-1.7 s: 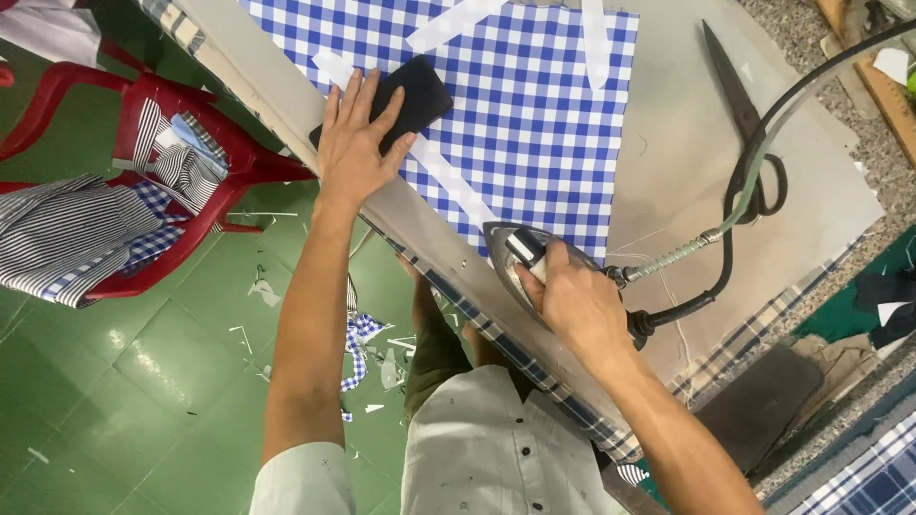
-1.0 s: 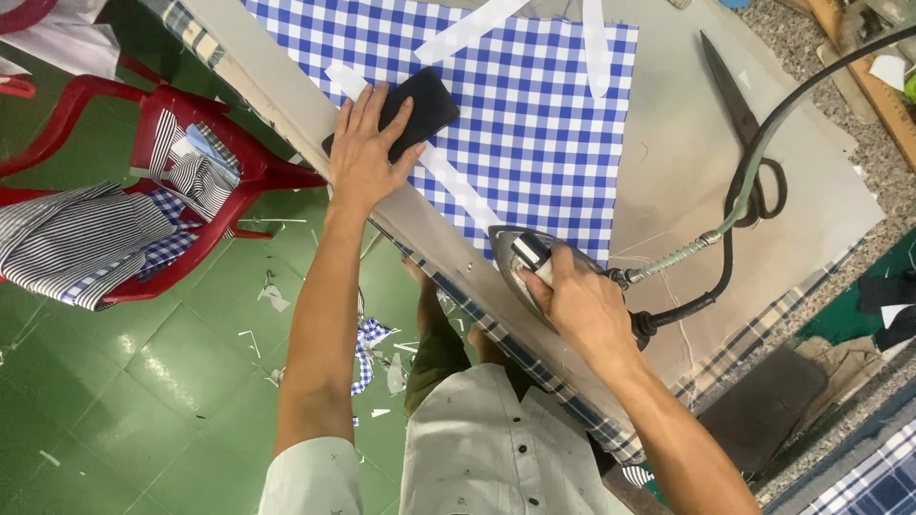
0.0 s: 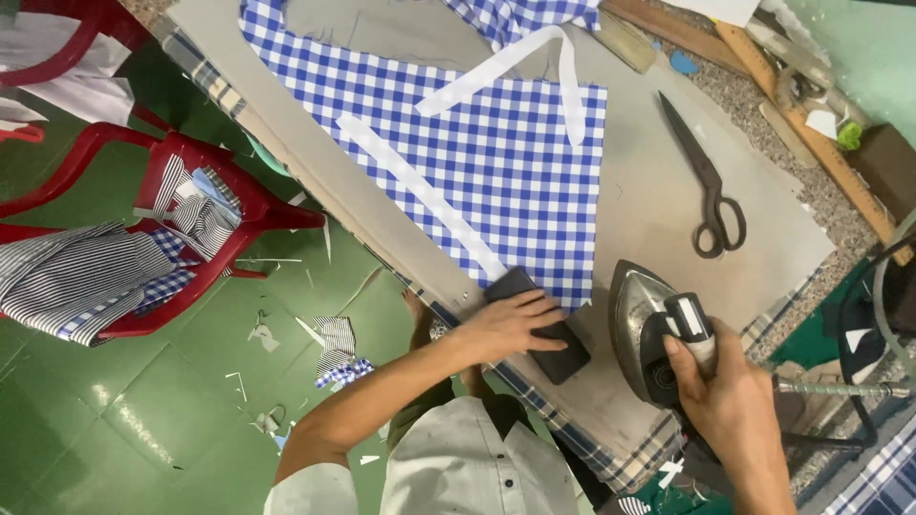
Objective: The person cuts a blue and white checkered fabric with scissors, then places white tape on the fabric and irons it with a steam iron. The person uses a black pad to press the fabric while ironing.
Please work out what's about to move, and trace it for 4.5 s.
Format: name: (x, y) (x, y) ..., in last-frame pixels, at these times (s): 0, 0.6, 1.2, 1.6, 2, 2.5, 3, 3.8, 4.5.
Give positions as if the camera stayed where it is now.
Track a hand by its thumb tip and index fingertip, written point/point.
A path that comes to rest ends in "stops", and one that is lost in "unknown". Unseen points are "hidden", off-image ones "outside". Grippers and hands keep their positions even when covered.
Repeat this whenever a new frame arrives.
steam iron: (664, 340) (459, 201) (464, 212) (462, 207) (462, 207) (453, 199) (453, 199) (465, 213) (431, 178)
left hand: (517, 339)/(567, 347) (393, 195)/(397, 156) (293, 112)/(270, 85) (447, 116)/(442, 82) outside (255, 144)/(266, 170) (335, 166)/(333, 166) (383, 183)/(380, 137) (367, 169)/(362, 127)
right hand: (671, 351)/(705, 323) (434, 202)/(464, 182) (437, 206)/(468, 202) (498, 257)/(475, 212) (506, 262)/(476, 221) (437, 238)/(432, 187) unknown

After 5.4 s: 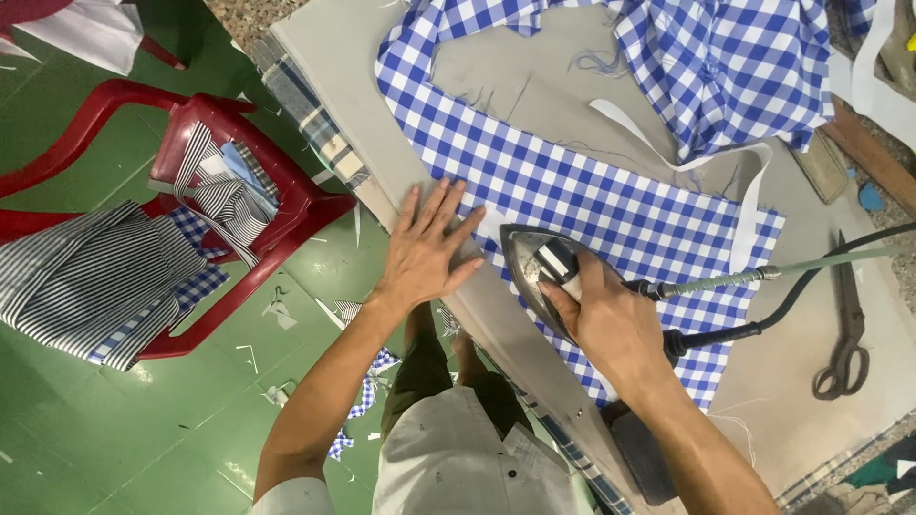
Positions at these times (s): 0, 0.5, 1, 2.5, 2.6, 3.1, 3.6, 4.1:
steam iron: (572, 286) (537, 257) (543, 269) (542, 270) (542, 275) (513, 231) stops
black rectangular pressing pad: (644, 452) (644, 452) (645, 444) (619, 390) (623, 393) (614, 382) (618, 391) (616, 391)
left hand: (489, 258)/(485, 208) (497, 327)/(500, 282) (620, 467)/(686, 445) (613, 412)/(601, 372) (611, 416)/(601, 373) (606, 407)/(599, 364) (605, 386)/(589, 332) (609, 392)/(595, 337)
right hand: (542, 290)/(580, 260) (515, 258)/(542, 225) (512, 247)/(538, 224) (507, 252)/(545, 230) (508, 253)/(546, 232) (483, 208)/(518, 183) (472, 203)/(513, 193) (475, 206)/(515, 199)

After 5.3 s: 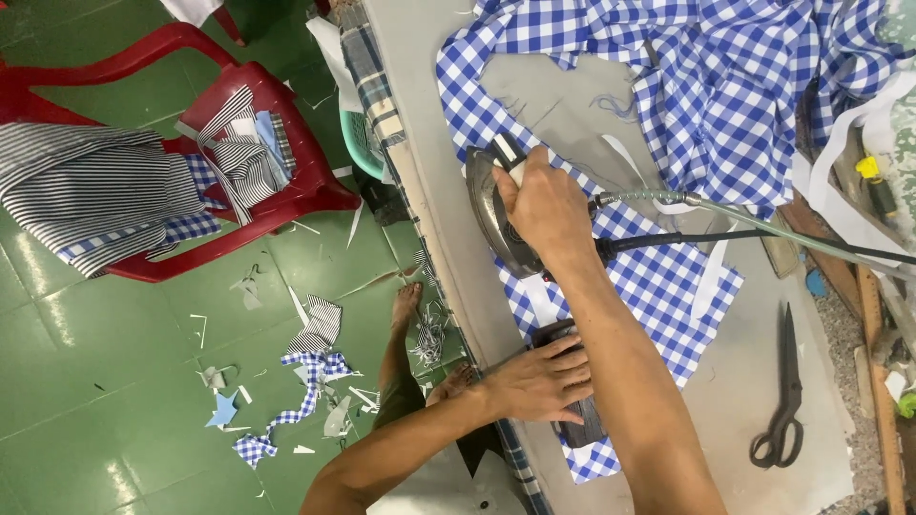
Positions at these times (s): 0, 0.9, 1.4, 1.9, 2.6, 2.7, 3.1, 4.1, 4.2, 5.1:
steam iron: (520, 213) (515, 215) (515, 209) (526, 190) (566, 290) (563, 293) (561, 301) stops
black rectangular pressing pad: (570, 383) (571, 386) (571, 382) (559, 350) (469, 149) stops
left hand: (585, 422)/(600, 376) (587, 376)/(571, 342) (573, 385)/(609, 374) (536, 371)/(591, 345) (449, 165)/(503, 154) (452, 164)/(504, 155) (455, 156)/(501, 149) (459, 148)/(501, 151) (458, 148)/(501, 151) (444, 169)/(502, 147)
right hand: (495, 169)/(533, 165) (496, 170)/(529, 179) (492, 178)/(534, 166) (499, 167)/(527, 157) (540, 281)/(570, 286) (535, 279)/(567, 279) (542, 294)/(581, 271) (541, 277)/(569, 286) stops

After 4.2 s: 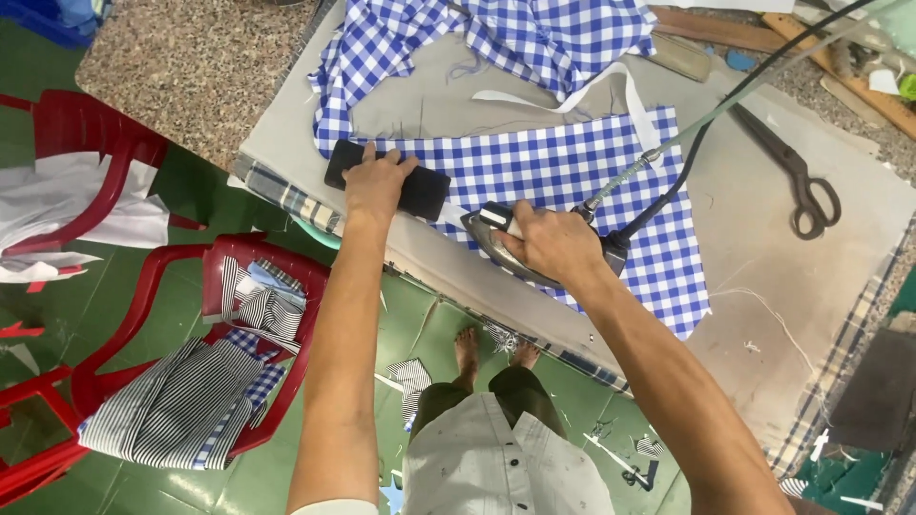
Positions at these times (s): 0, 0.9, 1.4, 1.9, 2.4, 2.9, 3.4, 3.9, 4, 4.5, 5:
steam iron: (530, 248) (529, 246) (530, 244) (534, 247) (597, 285) (614, 294) stops
black rectangular pressing pad: (388, 180) (387, 179) (404, 190) (404, 192) (405, 192) (405, 194) (436, 205) (452, 210) (422, 201) (409, 196) (409, 194)
left hand: (381, 191)/(413, 167) (385, 212)/(412, 163) (402, 223)/(431, 177) (404, 216)/(434, 179) (403, 205)/(433, 178) (402, 219)/(431, 177) (436, 241)/(466, 192) (447, 246)/(480, 198) (423, 233)/(451, 185) (407, 219)/(434, 175) (408, 209)/(437, 176)
right hand: (501, 238)/(528, 227) (499, 235)/(525, 225) (497, 238)/(524, 226) (503, 242)/(523, 225) (566, 281)/(584, 263) (585, 291)/(607, 278) stops

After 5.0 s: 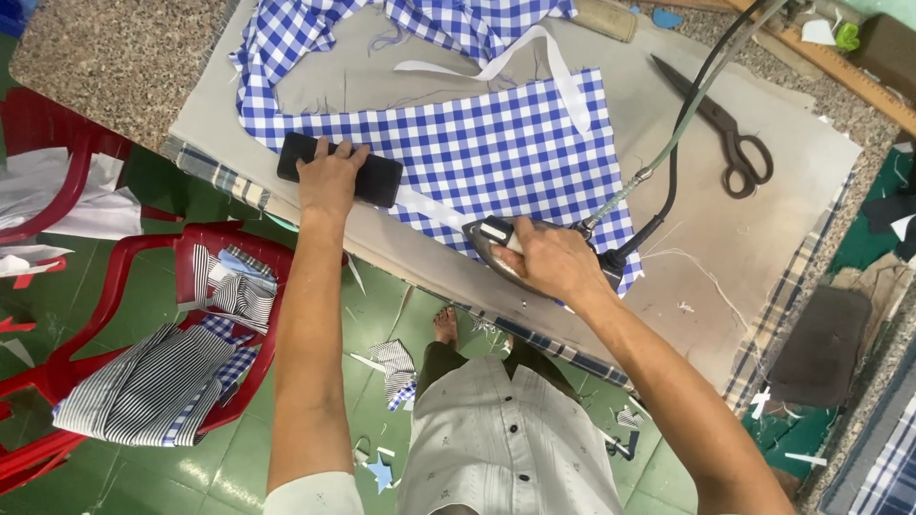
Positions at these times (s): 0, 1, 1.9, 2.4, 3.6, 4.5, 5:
steam iron: (531, 259) (578, 295) (583, 294) (586, 296) (582, 296) (589, 304) (593, 311)
black rectangular pressing pad: (341, 170) (410, 200) (437, 215) (388, 194) (388, 193) (417, 207) (445, 221)
left hand: (341, 186)/(368, 152) (408, 214)/(438, 188) (433, 247)/(463, 204) (392, 227)/(414, 177) (392, 226)/(415, 177) (417, 241)/(441, 191) (447, 238)/(472, 205)
right hand: (496, 255)/(523, 245) (549, 292)/(568, 276) (558, 295)/(579, 280) (559, 295)/(579, 278) (557, 296)/(580, 279) (556, 309)/(575, 280) (566, 316)/(582, 281)

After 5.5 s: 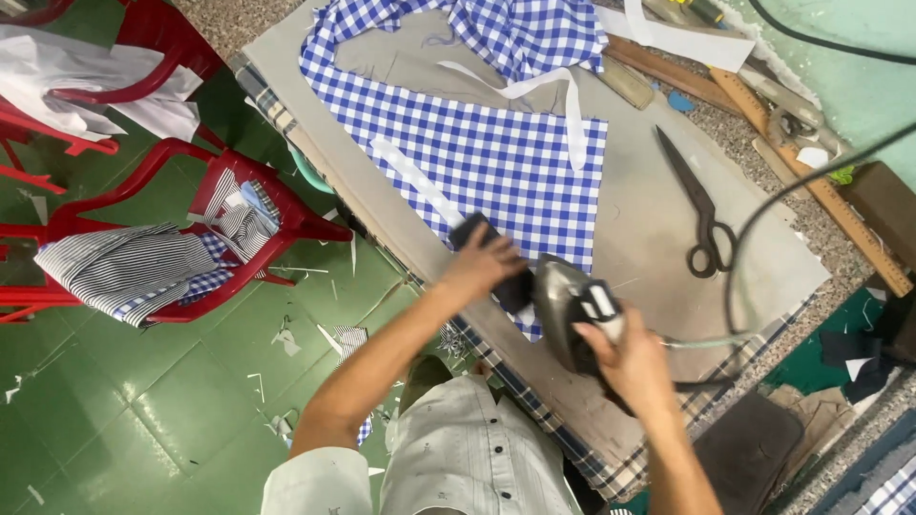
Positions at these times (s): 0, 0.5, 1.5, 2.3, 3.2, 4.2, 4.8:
steam iron: (581, 318) (647, 317) (398, 152) (389, 145) (447, 111) (445, 201) (451, 209)
black rectangular pressing pad: (494, 263) (542, 326) (514, 279) (489, 246) (394, 155) (372, 128) (373, 131)
left hand: (492, 282)/(527, 269) (526, 349)/(577, 334) (518, 307)/(538, 269) (489, 273)/(516, 241) (397, 165)/(423, 151) (365, 145)/(397, 126) (366, 144)/(400, 128)
right hand: (567, 332)/(607, 312) (646, 311)/(674, 287) (375, 132)/(404, 131) (364, 127)/(396, 119) (424, 105)/(466, 99) (424, 195)/(450, 182) (441, 216)/(457, 183)

